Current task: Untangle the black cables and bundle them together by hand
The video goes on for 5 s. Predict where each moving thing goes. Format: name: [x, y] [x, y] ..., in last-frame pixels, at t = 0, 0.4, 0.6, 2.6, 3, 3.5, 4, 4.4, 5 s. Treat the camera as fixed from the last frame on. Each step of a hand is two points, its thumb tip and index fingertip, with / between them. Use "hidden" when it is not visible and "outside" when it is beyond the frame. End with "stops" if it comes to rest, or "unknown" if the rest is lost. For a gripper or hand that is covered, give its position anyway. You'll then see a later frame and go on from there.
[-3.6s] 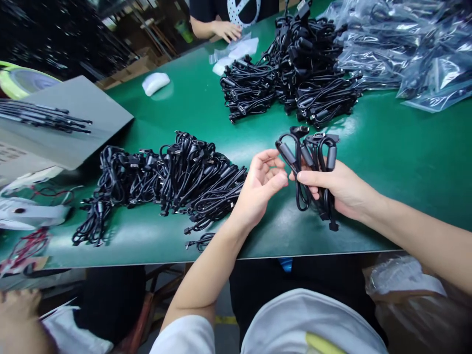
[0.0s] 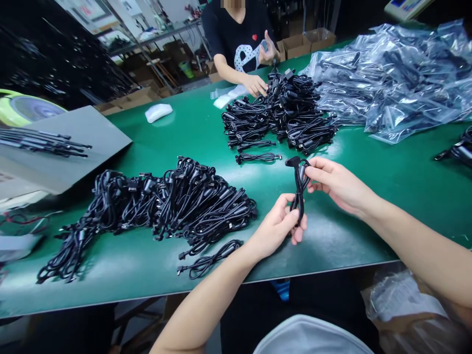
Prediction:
bundle of coiled black cables: [299, 192] [302, 197] [303, 205] hidden hidden [299, 189] [303, 194] [296, 191] [310, 203]
left hand: [303, 208]/[301, 206] [301, 216]/[303, 215] [307, 224]/[303, 219] unknown
right hand: [302, 172]/[305, 177] [308, 180]/[306, 177] [304, 185]/[305, 185] unknown

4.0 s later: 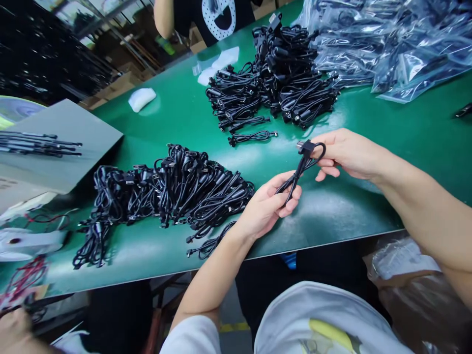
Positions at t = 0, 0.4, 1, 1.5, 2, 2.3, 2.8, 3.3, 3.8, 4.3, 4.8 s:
bundle of coiled black cables: [299, 170] [292, 168] [308, 179] [297, 172] [319, 165] [308, 184] [314, 178] [310, 175] [302, 192] [306, 179] [331, 144]
coiled black cable: [212, 243] [212, 243] [212, 243] [212, 243] [226, 233] [238, 233] [278, 186] [276, 182] [271, 177] [281, 185] [304, 158]
left hand: [296, 194]/[302, 176] [297, 184]/[297, 184] [306, 187]/[315, 193] [301, 180]/[302, 193] [234, 241]/[228, 221] [235, 247]/[239, 239] [283, 178]/[274, 158] [282, 178]/[274, 173] [270, 169]/[264, 175] [278, 177]/[275, 175] [307, 202]/[302, 191]
right hand: [299, 155]/[317, 162] [307, 133]/[292, 133] [307, 133]/[298, 144] [317, 122]/[297, 140] [287, 168]/[293, 162] [280, 191]/[283, 186] [284, 183]/[290, 180] [281, 174]/[281, 179] [283, 189]/[287, 193] [279, 185]/[287, 186] [302, 139]/[303, 141]

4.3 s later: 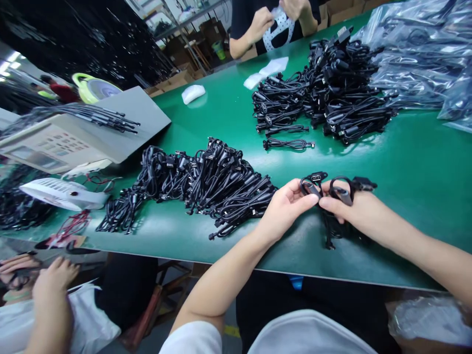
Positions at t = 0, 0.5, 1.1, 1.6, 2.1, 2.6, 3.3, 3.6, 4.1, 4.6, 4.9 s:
bundle of coiled black cables: [348, 202] [395, 170] [381, 172] [377, 175] [381, 178] [362, 190] [357, 198] [356, 193] [351, 198] [345, 204] [343, 206]
coiled black cable: [319, 202] [354, 178] [358, 177] [360, 177] [365, 178] hidden hidden hidden hidden hidden hidden
coiled black cable: hidden hidden hidden hidden hidden hidden [275, 186] [318, 193] [312, 195] [311, 198] [310, 201]
left hand: [320, 193]/[312, 189] [348, 228]/[339, 213] [341, 218]/[347, 212] [350, 223]/[344, 213] [355, 226]/[347, 216] [253, 213]/[249, 196] [278, 188]/[279, 178] [319, 184]/[313, 172] [302, 183]/[292, 173] [294, 177]/[293, 167] [287, 173]/[303, 164]
right hand: [314, 201]/[322, 203] [358, 157]/[355, 159] [358, 161]/[357, 161] [367, 151]/[353, 154] [370, 155]/[356, 155] [332, 189]/[328, 188] [327, 193]/[320, 189] [321, 201]/[329, 200] [319, 205]/[329, 205] [315, 216]/[324, 215] [315, 217]/[325, 216]

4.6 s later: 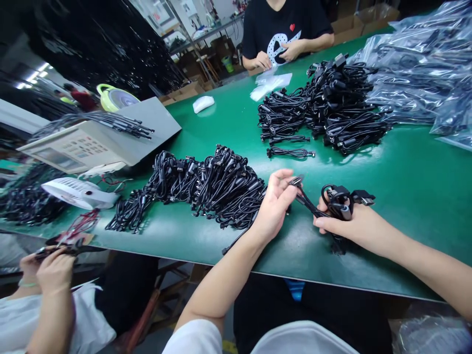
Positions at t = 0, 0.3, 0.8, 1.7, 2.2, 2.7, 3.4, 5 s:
bundle of coiled black cables: [341, 211] [340, 213] [352, 195] [370, 185] [351, 205] [355, 199] [345, 211] [381, 181]
coiled black cable: [310, 205] [309, 208] [336, 199] hidden hidden hidden hidden hidden
coiled black cable: hidden hidden hidden hidden [274, 201] [315, 189] [313, 199] [350, 177]
left hand: [295, 185]/[295, 176] [289, 181]/[303, 174] [327, 218]/[323, 195] [341, 239]/[336, 223] [276, 210]/[275, 201] [324, 189]/[306, 186] [319, 196]/[308, 191] [339, 218]/[340, 222]
right hand: [314, 221]/[323, 222] [313, 223]/[323, 223] [329, 190]/[338, 189] [343, 186]/[356, 186] [323, 210]/[328, 204] [325, 204]/[317, 190] [315, 219]/[328, 211] unknown

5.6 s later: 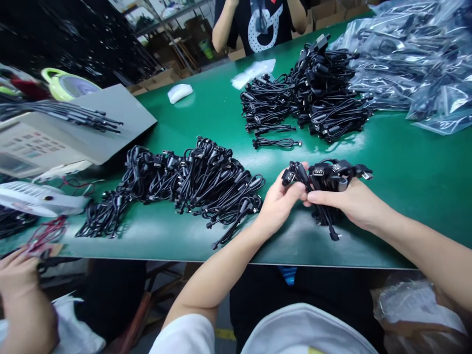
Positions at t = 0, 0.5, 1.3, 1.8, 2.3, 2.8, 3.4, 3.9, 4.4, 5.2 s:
bundle of coiled black cables: [332, 189] [327, 194] [339, 179] [328, 189] [334, 177] [337, 177] [337, 176] [356, 164] [362, 162] [358, 167]
coiled black cable: [235, 224] [235, 224] [240, 213] [272, 196] [283, 183] [292, 186] [291, 187] [300, 192] [302, 194] [298, 196]
left hand: [302, 184]/[307, 170] [293, 177]/[295, 154] [241, 230]/[237, 213] [280, 195]/[277, 188] [295, 182]/[296, 175] [307, 190]/[307, 190] [305, 188]/[306, 191] [321, 206]/[312, 196] [324, 216]/[314, 200] [313, 195]/[318, 207]
right hand: [306, 196]/[305, 190] [301, 201]/[303, 202] [312, 192]/[313, 179] [309, 192]/[308, 184] [316, 173]/[317, 167] [315, 172]/[321, 167] [316, 172]/[320, 167] [339, 160]/[342, 149] [344, 170]/[347, 155] [339, 171]/[338, 153]

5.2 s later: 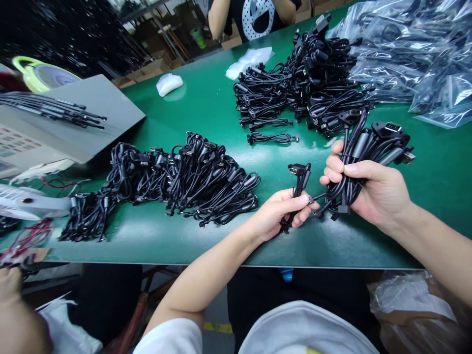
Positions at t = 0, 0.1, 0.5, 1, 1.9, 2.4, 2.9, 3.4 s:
bundle of coiled black cables: [361, 164] [362, 161] [329, 189] [322, 201] [320, 199] [353, 162] [355, 162] [351, 164]
coiled black cable: [296, 196] [294, 194] [288, 179] [290, 187] [295, 201] hidden hidden hidden
left hand: [312, 195]/[316, 207] [306, 188]/[316, 199] [292, 180]/[302, 177] [281, 174]/[276, 167] [287, 178]/[282, 168] [318, 214]/[313, 199] [311, 197]/[320, 203] [311, 196]/[316, 196]
right hand: [340, 169]/[339, 149] [342, 165]/[341, 147] [305, 190]/[302, 182] [298, 206]/[300, 196] [298, 199]/[298, 193] [330, 159]/[334, 153] [336, 153]/[342, 150] [335, 153]/[337, 151]

